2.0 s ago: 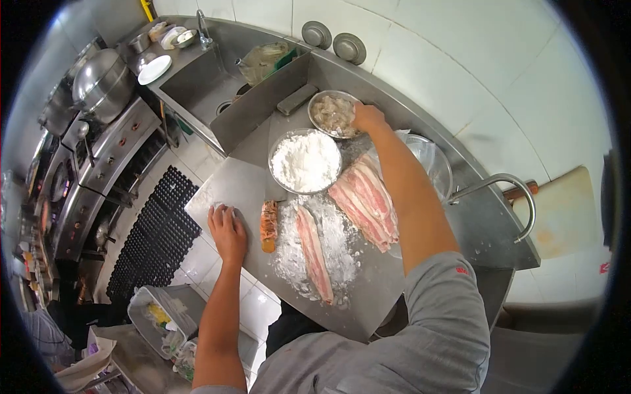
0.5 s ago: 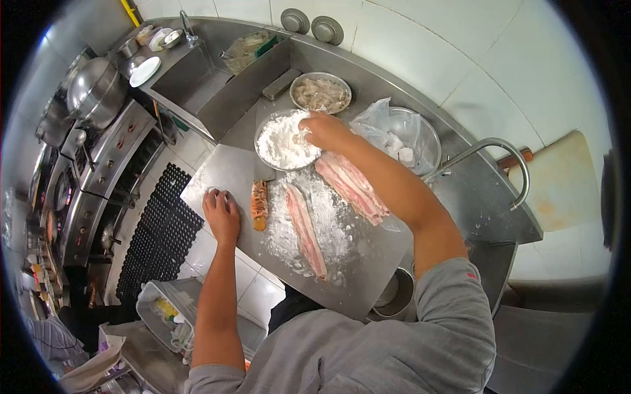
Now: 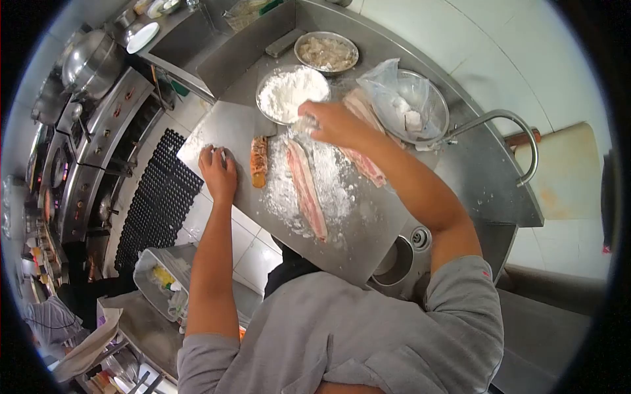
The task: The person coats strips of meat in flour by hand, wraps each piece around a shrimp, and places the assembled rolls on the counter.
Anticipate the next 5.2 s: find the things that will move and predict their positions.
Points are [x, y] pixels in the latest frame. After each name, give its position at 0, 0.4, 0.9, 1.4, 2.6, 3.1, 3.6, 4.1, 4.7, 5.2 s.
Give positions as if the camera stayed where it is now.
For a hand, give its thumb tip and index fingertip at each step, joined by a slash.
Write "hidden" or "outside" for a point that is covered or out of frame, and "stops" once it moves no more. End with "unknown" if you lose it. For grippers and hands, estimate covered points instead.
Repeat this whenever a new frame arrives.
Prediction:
pink bacon strip: [306, 189] [306, 189] [306, 189] [305, 189] [301, 175] [303, 179] [305, 187] [305, 189] stops
raw peeled shrimp: [304, 125] [310, 195] [311, 198] [311, 197] hidden hidden hidden hidden hidden hidden
left hand: [227, 159]/[222, 149] [233, 168]/[227, 154] [305, 208]/[307, 192] [305, 205]/[306, 195] [307, 204]/[309, 193] [308, 207]/[307, 194] [312, 215]/[310, 201] [310, 215]/[309, 201] [311, 215]/[309, 202] [310, 210]/[307, 194]
right hand: [314, 132]/[303, 115] [320, 199]/[310, 186] [329, 235]/[318, 219] [327, 243]/[324, 231] [315, 171]/[309, 159] [322, 213]/[316, 193] [335, 172]/[331, 155] [299, 160]/[293, 155] [314, 174]/[301, 165] [324, 219]/[314, 203]

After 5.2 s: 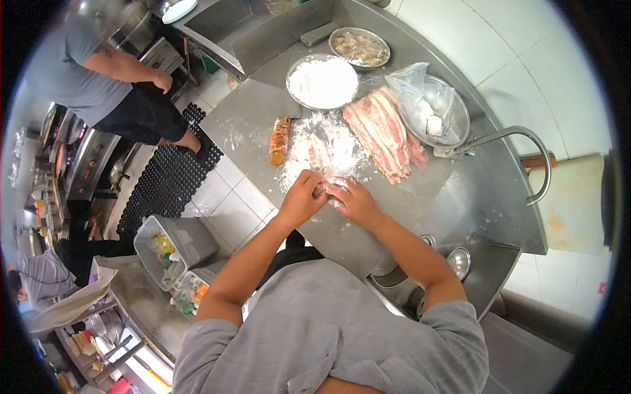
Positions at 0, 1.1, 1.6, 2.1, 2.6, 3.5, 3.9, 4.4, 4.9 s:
pink bacon strip: [323, 177] [324, 170] [324, 162] [324, 151] [319, 145] [308, 129] [315, 139] [321, 168] [323, 167]
left hand: [323, 194]/[322, 178] [319, 185]/[324, 168] [316, 171]/[316, 154] [316, 166]/[319, 147] [314, 152]/[312, 133] [304, 129]/[299, 118] [295, 143]/[299, 138] [308, 155]/[319, 149] [314, 152]/[323, 147]
right hand: [335, 207]/[328, 189] [333, 190]/[328, 168] [331, 172]/[323, 155] [329, 161]/[323, 140] [326, 154]/[320, 136] [318, 140]/[312, 125] [330, 131]/[322, 131] [336, 176]/[334, 159] [330, 182]/[330, 160]

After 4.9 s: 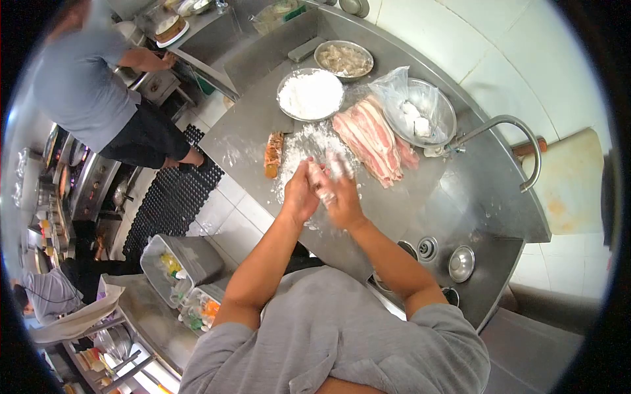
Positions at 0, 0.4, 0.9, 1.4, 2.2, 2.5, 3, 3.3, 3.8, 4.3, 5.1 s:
pink bacon strip: [314, 175] [302, 87] [314, 91] [298, 92] [314, 94] [319, 87] [316, 82] [306, 89] [314, 82] [322, 81] [420, 78]
left hand: [305, 162]/[314, 157] [304, 96]/[292, 76] [251, 134]/[249, 123] [252, 168]/[249, 154] stops
right hand: [321, 189]/[320, 168] [349, 145]/[349, 129] [322, 97]/[317, 84] [298, 100]/[294, 87] [316, 101]/[314, 91] [318, 97]/[315, 85] [316, 92]/[313, 84] [308, 96]/[305, 85] [312, 93]/[309, 80] [319, 93]/[315, 85] [417, 81]/[423, 70]

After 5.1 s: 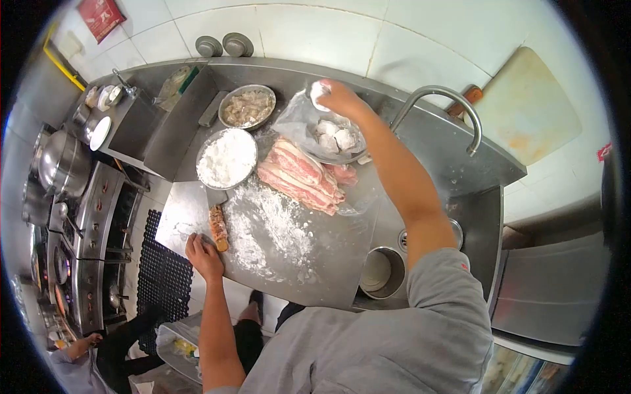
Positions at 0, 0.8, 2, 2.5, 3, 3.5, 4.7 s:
pink bacon strip: [318, 95] [319, 112] [322, 131] stops
pink bacon strip: hidden hidden hidden hidden [289, 184] [278, 195] [191, 242]
right hand: [316, 100]/[320, 84] [316, 114]/[315, 109] [289, 180]/[290, 172] [284, 181]/[288, 174] [286, 184]/[286, 169] [283, 186]/[272, 179] [237, 161]/[232, 156]

